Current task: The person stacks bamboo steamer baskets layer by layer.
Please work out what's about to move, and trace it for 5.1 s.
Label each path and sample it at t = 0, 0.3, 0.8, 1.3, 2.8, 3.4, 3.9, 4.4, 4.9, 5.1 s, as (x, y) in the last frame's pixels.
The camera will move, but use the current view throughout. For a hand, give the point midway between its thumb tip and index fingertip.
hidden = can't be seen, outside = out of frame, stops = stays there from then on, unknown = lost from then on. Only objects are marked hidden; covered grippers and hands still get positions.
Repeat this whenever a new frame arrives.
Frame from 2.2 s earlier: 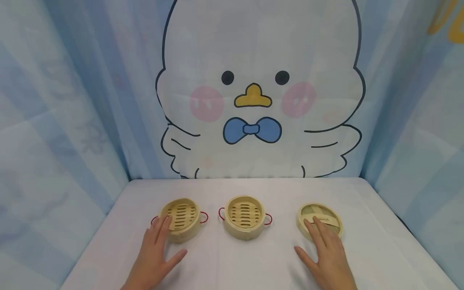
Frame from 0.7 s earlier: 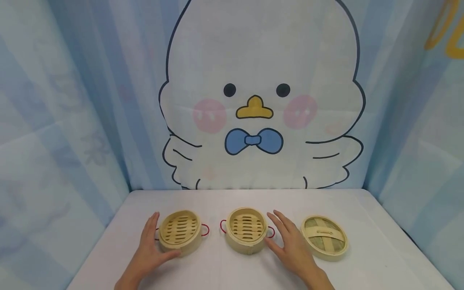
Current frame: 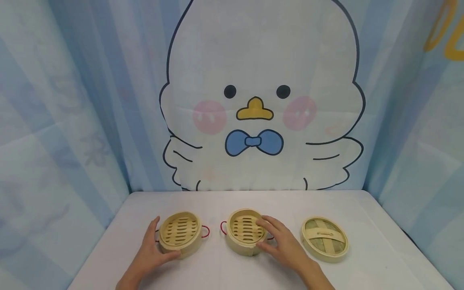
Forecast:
bamboo steamer basket with red handles: (246, 230) (246, 230) (246, 230) (247, 230) (243, 225) (236, 217) (227, 212) (219, 210) (211, 212) (205, 211)
right hand: (258, 231) (256, 238) (257, 243) (255, 243) (249, 239) (244, 232) (236, 228) (226, 224) (218, 226) (212, 226)

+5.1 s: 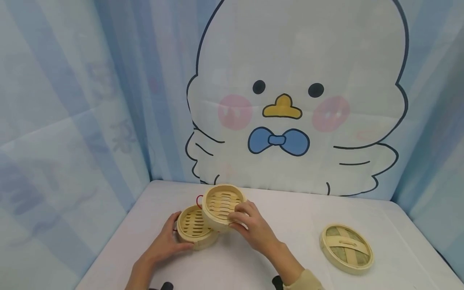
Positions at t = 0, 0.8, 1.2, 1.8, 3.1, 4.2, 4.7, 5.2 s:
bamboo steamer basket with red handles: (225, 207) (209, 210) (204, 211) (200, 212) (196, 215) stops
left hand: (191, 225) (192, 225) (189, 224) (189, 224) (189, 223) (189, 223) (184, 218) (189, 214)
right hand: (231, 222) (215, 223) (209, 224) (205, 225) (199, 227) (232, 221) (261, 217) (269, 217)

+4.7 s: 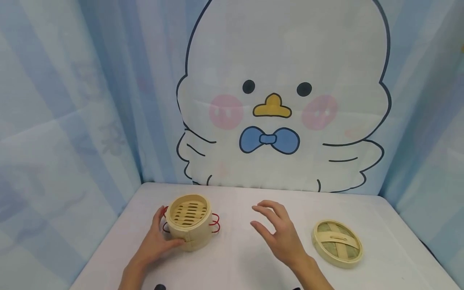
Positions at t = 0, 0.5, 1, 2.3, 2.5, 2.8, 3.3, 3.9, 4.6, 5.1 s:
right hand: (253, 215) (261, 215) (279, 212) (333, 232) (336, 234) (338, 235) (338, 236) stops

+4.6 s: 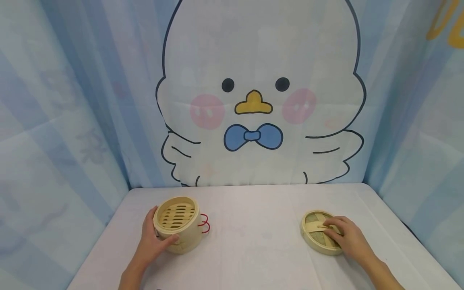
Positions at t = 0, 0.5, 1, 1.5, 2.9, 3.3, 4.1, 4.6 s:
woven bamboo steamer lid: (324, 231) (323, 231) (321, 228) (314, 222) (278, 214) (264, 212) (243, 205) (235, 203)
right hand: (324, 228) (324, 228) (321, 224) (313, 218) (280, 212) (267, 209) (246, 204) (239, 201)

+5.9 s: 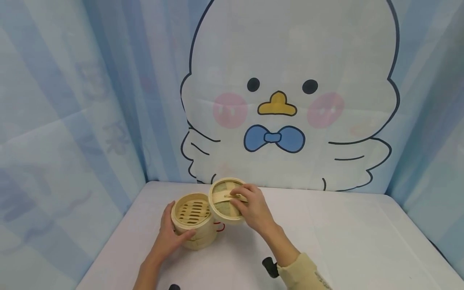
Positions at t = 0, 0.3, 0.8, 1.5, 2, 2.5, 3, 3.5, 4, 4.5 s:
woven bamboo steamer lid: (230, 200) (223, 199) (212, 198) (203, 200) (200, 202) (193, 204) stops
right hand: (232, 197) (226, 196) (215, 195) (206, 196) (202, 198) (197, 198) (195, 200) stops

